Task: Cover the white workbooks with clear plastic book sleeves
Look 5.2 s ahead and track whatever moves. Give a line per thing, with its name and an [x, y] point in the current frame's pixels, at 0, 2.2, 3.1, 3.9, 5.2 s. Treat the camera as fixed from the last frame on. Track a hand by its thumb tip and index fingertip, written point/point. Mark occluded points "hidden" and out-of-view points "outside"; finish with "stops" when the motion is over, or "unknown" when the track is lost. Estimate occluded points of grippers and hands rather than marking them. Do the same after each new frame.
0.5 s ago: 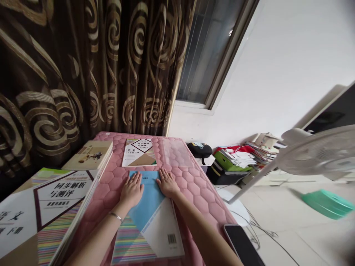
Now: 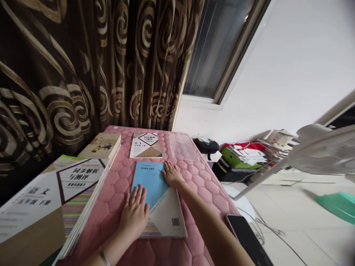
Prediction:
left hand: [146, 205]/[148, 190] [180, 203]/[180, 201] [157, 183]/[152, 176] [145, 172]/[145, 164] [144, 205]/[146, 191]

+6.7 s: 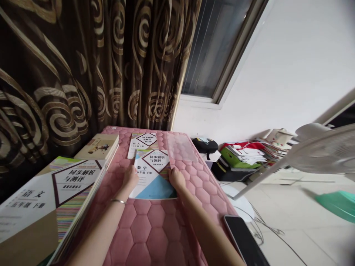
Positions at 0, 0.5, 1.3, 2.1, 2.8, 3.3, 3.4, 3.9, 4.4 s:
left hand: [133, 174]/[136, 172] [128, 180]/[129, 179] [131, 188]/[137, 190] [148, 202]/[151, 196] [126, 198]/[131, 194] [125, 198]/[131, 194] [126, 198]/[131, 194] [145, 199]/[148, 197] [127, 198]/[130, 197]
right hand: [170, 169]/[171, 172] [174, 176]/[174, 172] [174, 186]/[169, 180] [151, 200]/[151, 195] [175, 200]/[172, 196] [177, 200]/[173, 196] [177, 200]/[172, 195] [153, 200]/[153, 194] [175, 200]/[172, 196]

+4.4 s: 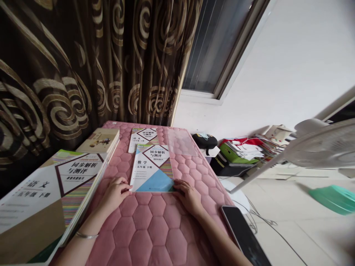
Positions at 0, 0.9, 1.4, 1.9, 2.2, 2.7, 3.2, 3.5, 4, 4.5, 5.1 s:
white and blue math workbook in clear sleeve: [152, 167] [150, 175] [151, 185] [155, 173] stops
left hand: [129, 190]/[132, 189] [124, 185]/[122, 180] [124, 168]/[127, 167] [135, 154]/[137, 155] [139, 165]/[143, 165] [122, 186]/[125, 183] [148, 194]/[154, 192] [142, 192]/[146, 193] [119, 193]/[124, 192] [128, 193]/[132, 192] [134, 192]/[137, 193]
right hand: [175, 192]/[172, 188] [167, 173]/[171, 177] [179, 183]/[176, 181] [172, 192]/[172, 178] [172, 192]/[172, 178] [180, 193]/[177, 183] [156, 196]/[156, 190] [162, 193]/[161, 191] [186, 191]/[182, 190] [178, 195]/[175, 190] [171, 191]/[169, 190]

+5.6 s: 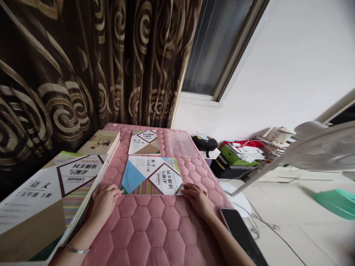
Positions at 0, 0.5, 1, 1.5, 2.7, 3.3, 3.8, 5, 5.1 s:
left hand: [117, 193]/[123, 194] [143, 193]/[147, 192] [150, 193]/[152, 195] [126, 165]/[133, 165] [149, 188]/[152, 187] [139, 197]/[143, 195] [126, 196]/[131, 196] stops
right hand: [185, 194]/[181, 192] [159, 166]/[155, 162] [157, 160]/[155, 159] [166, 170]/[165, 170] [166, 172]/[164, 168] [155, 197]/[154, 192] [173, 197]/[169, 191] stops

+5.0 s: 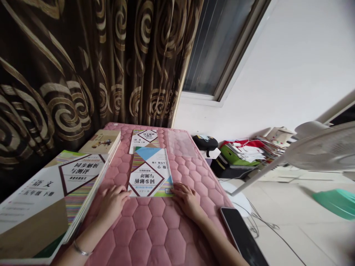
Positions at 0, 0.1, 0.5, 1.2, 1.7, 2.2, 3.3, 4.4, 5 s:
white and blue math workbook in clear sleeve: [150, 171] [150, 170] [151, 170] [144, 185] [153, 175] stops
left hand: [126, 196]/[131, 195] [126, 196]/[131, 196] [134, 196]/[139, 194] [122, 192]/[120, 191] [127, 172]/[130, 171] [132, 170]/[136, 171] [124, 191]/[129, 193] [149, 189]/[153, 192] [123, 191]/[126, 189]
right hand: [175, 196]/[170, 190] [175, 196]/[169, 191] [169, 170]/[167, 169] [174, 176]/[170, 173] [183, 183]/[180, 178] [182, 181]/[180, 177] [185, 190]/[181, 191] [154, 191]/[156, 189] [186, 191]/[186, 190]

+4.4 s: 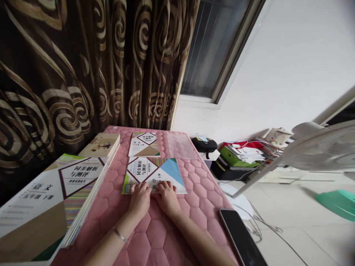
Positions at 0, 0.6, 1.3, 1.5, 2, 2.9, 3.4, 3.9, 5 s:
white and blue math workbook in clear sleeve: [153, 174] [153, 176] [153, 175] [152, 175] [149, 189] [151, 185] [152, 177] [151, 175] [160, 160]
left hand: [149, 192]/[153, 195] [122, 193]/[126, 191] [134, 193]/[138, 191] [156, 191]/[159, 191] [139, 206]/[146, 205] [130, 180]/[131, 178] [132, 171]/[130, 170] [132, 169]/[129, 168] [135, 163]/[134, 164]
right hand: [154, 193]/[155, 191] [186, 193]/[185, 192] [180, 186]/[177, 187] [165, 177]/[161, 175] [161, 171]/[162, 169] [170, 180]/[171, 186] [171, 170]/[173, 180] [170, 165]/[173, 175] [178, 163]/[180, 168]

